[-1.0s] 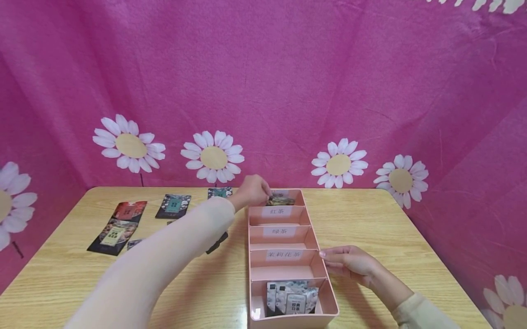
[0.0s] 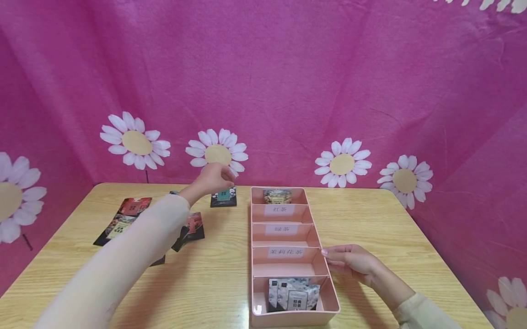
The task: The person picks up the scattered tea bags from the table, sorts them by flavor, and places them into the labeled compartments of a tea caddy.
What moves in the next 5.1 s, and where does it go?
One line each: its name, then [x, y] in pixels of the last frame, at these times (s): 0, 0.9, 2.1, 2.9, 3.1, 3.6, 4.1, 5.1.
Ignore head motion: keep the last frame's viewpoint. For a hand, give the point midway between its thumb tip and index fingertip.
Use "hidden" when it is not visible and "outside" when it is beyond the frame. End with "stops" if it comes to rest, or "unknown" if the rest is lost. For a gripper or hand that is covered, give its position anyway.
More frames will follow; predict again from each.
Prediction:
red-label tea bag: [191, 227] [188, 228] [202, 243] [213, 254] [213, 255] [214, 254] [214, 256] [214, 249]
left hand: [239, 182] [200, 212] [207, 241] [220, 250] [217, 244] [216, 245] [212, 241] [213, 230]

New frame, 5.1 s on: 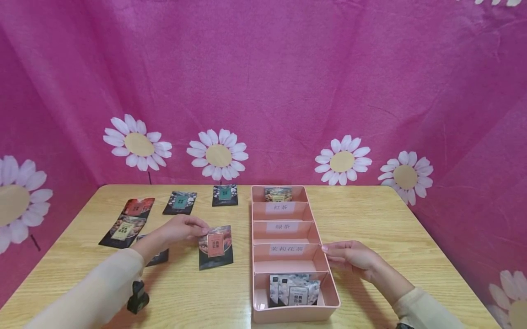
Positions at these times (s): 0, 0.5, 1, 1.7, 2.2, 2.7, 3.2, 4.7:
red-label tea bag: [216, 247] [217, 242] [222, 230] [232, 208] [238, 197] [251, 190] [267, 187] [285, 214]
left hand: [214, 228] [216, 223] [221, 211] [229, 193] [235, 181] [246, 174] [260, 172] [282, 203]

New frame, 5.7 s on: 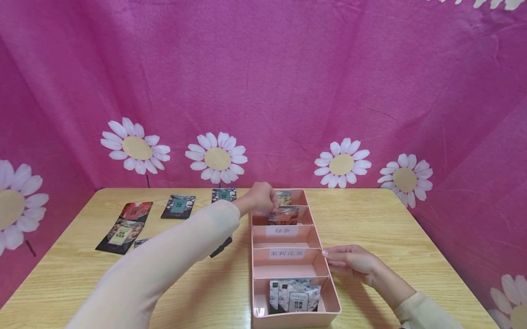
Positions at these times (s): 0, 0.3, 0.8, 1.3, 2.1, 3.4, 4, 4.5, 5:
green-label tea bag: [157, 257] [157, 257] [157, 257] [157, 257] [150, 253] [190, 248] [194, 247] [193, 247] [198, 249]
left hand: [277, 208] [275, 204] [266, 193] [229, 202] [166, 235] [198, 241] [200, 236] [192, 235] [193, 238]

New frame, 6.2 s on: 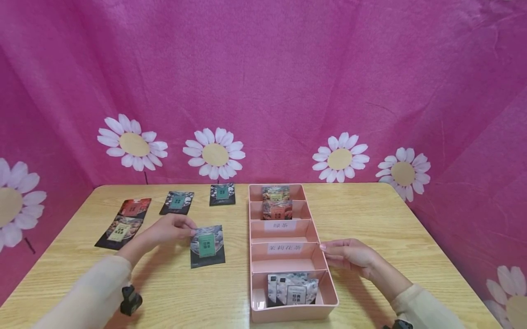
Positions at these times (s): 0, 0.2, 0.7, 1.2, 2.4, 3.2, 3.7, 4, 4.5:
green-label tea bag: [207, 246] [208, 246] [211, 240] [218, 226] [252, 207] [281, 214] [289, 226] [287, 230] [285, 235]
left hand: [203, 229] [203, 228] [207, 222] [213, 207] [244, 190] [271, 198] [280, 208] [279, 213] [276, 222]

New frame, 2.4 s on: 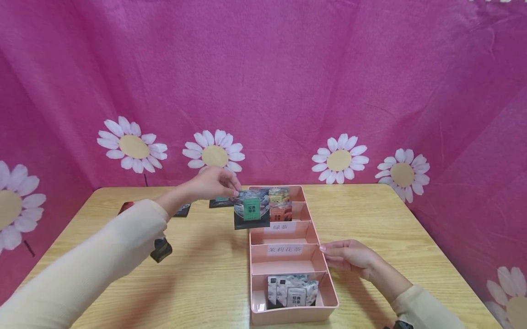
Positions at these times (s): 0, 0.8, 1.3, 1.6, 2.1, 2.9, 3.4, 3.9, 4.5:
green-label tea bag: [252, 208] [280, 215] [289, 227] [287, 231] [285, 236] stops
left hand: [243, 192] [270, 199] [280, 210] [278, 215] [276, 224] [270, 207] [234, 199] [226, 208] [223, 229]

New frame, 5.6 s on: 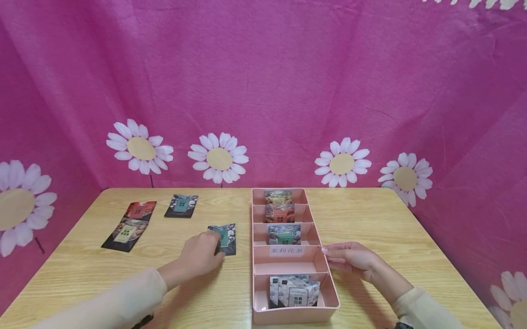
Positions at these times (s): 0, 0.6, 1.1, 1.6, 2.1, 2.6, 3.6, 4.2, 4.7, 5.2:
teal-label floral tea bag: [221, 239] [221, 238] [221, 241] [221, 242] [224, 238] [223, 238] [240, 229] [266, 234] [281, 245] [288, 259]
left hand: [226, 247] [224, 230] [220, 232] [220, 228] [224, 220] [222, 219] [237, 209] [263, 215] [277, 227] [284, 244]

